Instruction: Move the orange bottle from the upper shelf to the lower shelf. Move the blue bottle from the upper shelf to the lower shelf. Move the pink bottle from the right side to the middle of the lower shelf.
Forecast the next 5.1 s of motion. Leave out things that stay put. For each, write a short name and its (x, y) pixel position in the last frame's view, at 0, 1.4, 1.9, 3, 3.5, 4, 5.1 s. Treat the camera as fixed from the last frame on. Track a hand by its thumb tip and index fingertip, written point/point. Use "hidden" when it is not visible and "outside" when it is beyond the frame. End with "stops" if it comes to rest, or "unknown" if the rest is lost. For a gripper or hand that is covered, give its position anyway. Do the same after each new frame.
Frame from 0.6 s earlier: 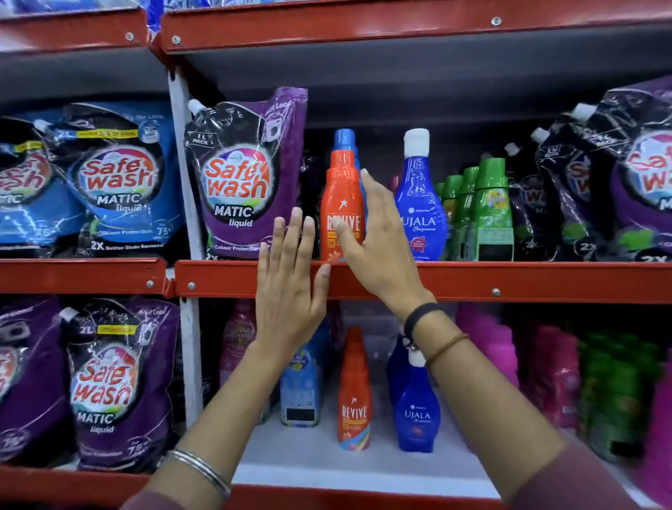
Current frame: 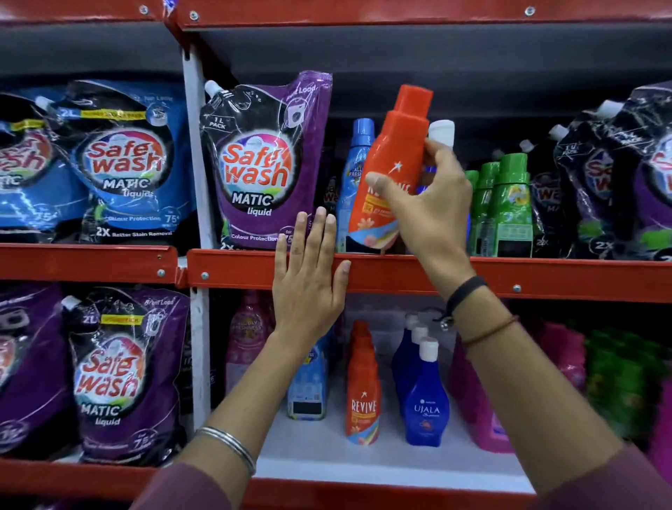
orange Revive bottle: (390, 174) (366, 429) stops
dark blue Ujala bottle: (436, 189) (436, 189) (436, 189) (512, 252) (450, 402) (437, 423) (440, 423)
pink Vanish bottle: (664, 431) (664, 431) (664, 431) (664, 431) (664, 431) (664, 431) outside
left hand: (343, 257)/(327, 215) (349, 272)/(340, 234) (379, 273)/(366, 231) (401, 269)/(385, 228) (400, 267)/(384, 227) (401, 268)/(385, 228) (455, 263)/(439, 220)
right hand: (369, 171)/(410, 140) (355, 434)/(377, 392) (444, 290)/(456, 275) (515, 265)/(514, 233) (443, 417)/(457, 384) (431, 436)/(439, 404) (653, 427)/outside

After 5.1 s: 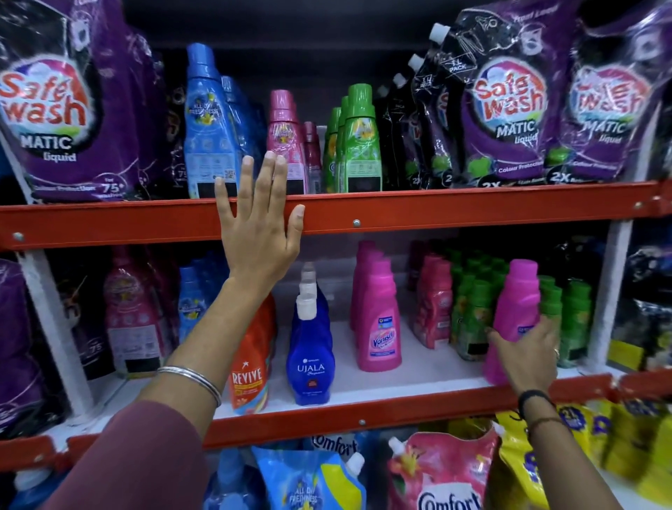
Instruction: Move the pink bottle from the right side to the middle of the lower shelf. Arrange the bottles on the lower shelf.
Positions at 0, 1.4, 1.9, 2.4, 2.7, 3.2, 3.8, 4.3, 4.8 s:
pink Vanish bottle: (514, 321) (383, 330) stops
left hand: (297, 202)/(276, 158) (297, 202)/(277, 160) (354, 301)/(346, 263) (376, 341)/(369, 323) (365, 347)/(371, 329) (345, 364)/(344, 332) (284, 355)/(294, 332) (233, 381)/(248, 345) (187, 367)/(222, 343)
right hand: (487, 332)/(538, 322) (358, 338)/(409, 331) (433, 342)/(421, 339) (433, 335)/(407, 328) (441, 335)/(409, 332) (423, 361)/(399, 337) (357, 350)/(329, 347) (319, 377)/(309, 353) (256, 368)/(257, 352)

